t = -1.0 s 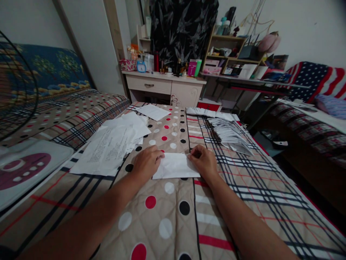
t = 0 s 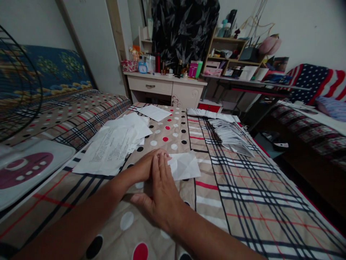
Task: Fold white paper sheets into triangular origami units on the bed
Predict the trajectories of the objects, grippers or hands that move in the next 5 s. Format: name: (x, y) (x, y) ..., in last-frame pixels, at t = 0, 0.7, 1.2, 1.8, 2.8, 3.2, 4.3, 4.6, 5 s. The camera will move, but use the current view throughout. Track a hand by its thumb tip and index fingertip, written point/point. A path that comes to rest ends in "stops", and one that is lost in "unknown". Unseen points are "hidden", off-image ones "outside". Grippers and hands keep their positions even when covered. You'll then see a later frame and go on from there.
folded white paper sheet: (182, 166) (171, 163) (180, 165) (178, 166) (177, 159) (179, 158) (171, 156) (177, 169) (175, 168)
right hand: (128, 204)/(155, 157) (185, 185)/(186, 163) (183, 183)/(188, 163) (192, 181)/(188, 162) (191, 157)/(191, 146) (206, 151)/(199, 145) (201, 151)/(194, 146) (195, 154)/(195, 145) (191, 159)/(193, 150)

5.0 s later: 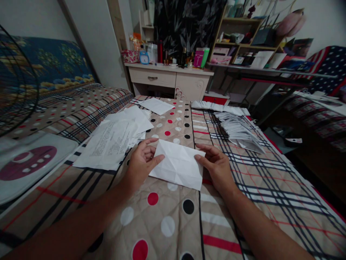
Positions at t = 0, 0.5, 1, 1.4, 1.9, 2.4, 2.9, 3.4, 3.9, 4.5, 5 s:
folded white paper sheet: (177, 164) (176, 163) (177, 156) (175, 158) (174, 160) (172, 155) (177, 147) (177, 152) stops
left hand: (166, 155)/(158, 141) (161, 153)/(155, 139) (164, 155)/(156, 139) (161, 152)/(155, 140) (160, 153)/(156, 140) (157, 150)/(147, 133) (172, 171)/(180, 158) (167, 165)/(175, 166) (166, 162)/(168, 157) (151, 158)/(161, 161) (167, 171)/(168, 166)
right hand: (195, 156)/(197, 146) (194, 157)/(194, 150) (196, 153)/(198, 148) (195, 154)/(196, 152) (194, 156)/(193, 155) (193, 157)/(192, 151) (189, 159)/(189, 155) (189, 165)/(184, 159) (188, 162)/(189, 167) (186, 167)/(183, 168) (185, 165)/(186, 168)

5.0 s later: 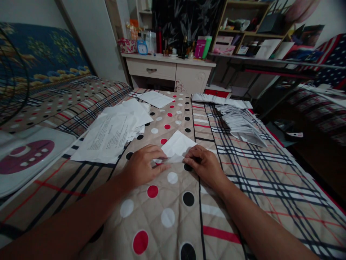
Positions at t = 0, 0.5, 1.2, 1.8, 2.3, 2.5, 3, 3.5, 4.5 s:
folded white paper sheet: (176, 147) (177, 148) (180, 147) (180, 151) (179, 153) (177, 152) (179, 153) (179, 156) (183, 154)
left hand: (167, 164)/(168, 160) (164, 159)/(171, 157) (163, 159)/(171, 160) (162, 158)/(173, 157) (170, 157)/(172, 156) (171, 155)/(173, 147) (174, 148)/(172, 147) (173, 148)/(172, 146) (178, 167)/(177, 158)
right hand: (185, 159)/(186, 162) (187, 158)/(186, 158) (196, 151)/(194, 144) (196, 160)/(191, 156) (193, 158)/(185, 155) (189, 160)/(179, 156) (189, 162)/(177, 155) (189, 163)/(177, 152) (208, 157)/(199, 144)

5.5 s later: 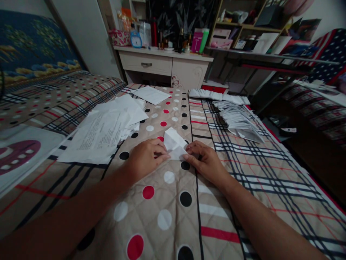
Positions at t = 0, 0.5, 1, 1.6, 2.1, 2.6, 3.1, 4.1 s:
left hand: (169, 155)/(168, 157) (169, 155)/(172, 146) (173, 151)/(175, 147) (171, 152)/(175, 147) (172, 150)/(174, 145) (172, 148)/(171, 134) (177, 140)/(171, 129) (180, 152)/(179, 126)
right hand: (184, 155)/(186, 160) (184, 152)/(188, 156) (185, 150)/(185, 150) (165, 194)/(177, 156) (156, 192)/(170, 156) (164, 178)/(170, 156) (180, 155)/(191, 139) (187, 144)/(187, 136)

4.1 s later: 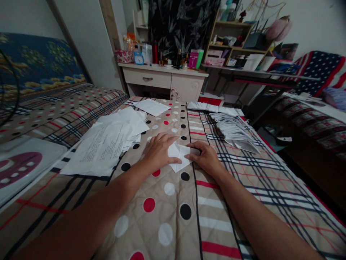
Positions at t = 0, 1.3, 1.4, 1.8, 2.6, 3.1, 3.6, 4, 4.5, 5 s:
folded white paper sheet: (180, 155) (180, 156) (180, 156) (178, 154) (175, 152) (176, 148) (181, 148) (179, 154) (178, 154) (183, 155)
left hand: (180, 162)/(179, 137) (178, 159)/(174, 156) (178, 158)/(174, 156) (173, 156)/(169, 132) (180, 148)/(173, 143) (163, 132)/(167, 140) (163, 147)/(170, 148) (162, 156)/(168, 158) (170, 163)/(179, 156) (172, 164)/(181, 157)
right hand: (187, 155)/(186, 147) (186, 157)/(186, 159) (186, 156)/(187, 157) (186, 157)/(189, 149) (181, 156)/(189, 159) (189, 151)/(189, 152) (203, 153)/(199, 153) (197, 161)/(191, 161) (189, 166)/(183, 156) (199, 129)/(199, 126)

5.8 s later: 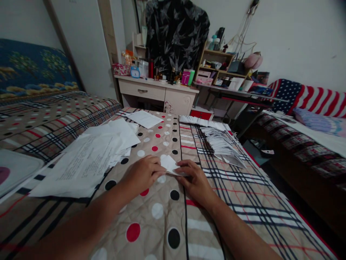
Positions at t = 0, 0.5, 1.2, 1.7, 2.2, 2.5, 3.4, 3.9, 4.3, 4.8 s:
folded white paper sheet: (169, 165) (167, 165) (167, 166) (167, 166) (168, 165) (169, 157) (165, 153) (168, 155) (170, 154) (170, 156)
left hand: (164, 172)/(166, 173) (158, 163)/(156, 169) (157, 165)/(151, 167) (156, 166)/(149, 167) (158, 171)/(151, 164) (159, 157)/(155, 157) (168, 163)/(165, 161) (170, 165)/(167, 161) (167, 161)/(167, 164) (156, 157)/(163, 159)
right hand: (179, 178)/(174, 172) (183, 167)/(182, 170) (183, 168)/(185, 171) (182, 169)/(185, 170) (180, 171)/(182, 167) (179, 163)/(184, 166) (173, 162)/(177, 162) (170, 162)/(172, 171) (174, 161)/(174, 170) (184, 159)/(175, 166)

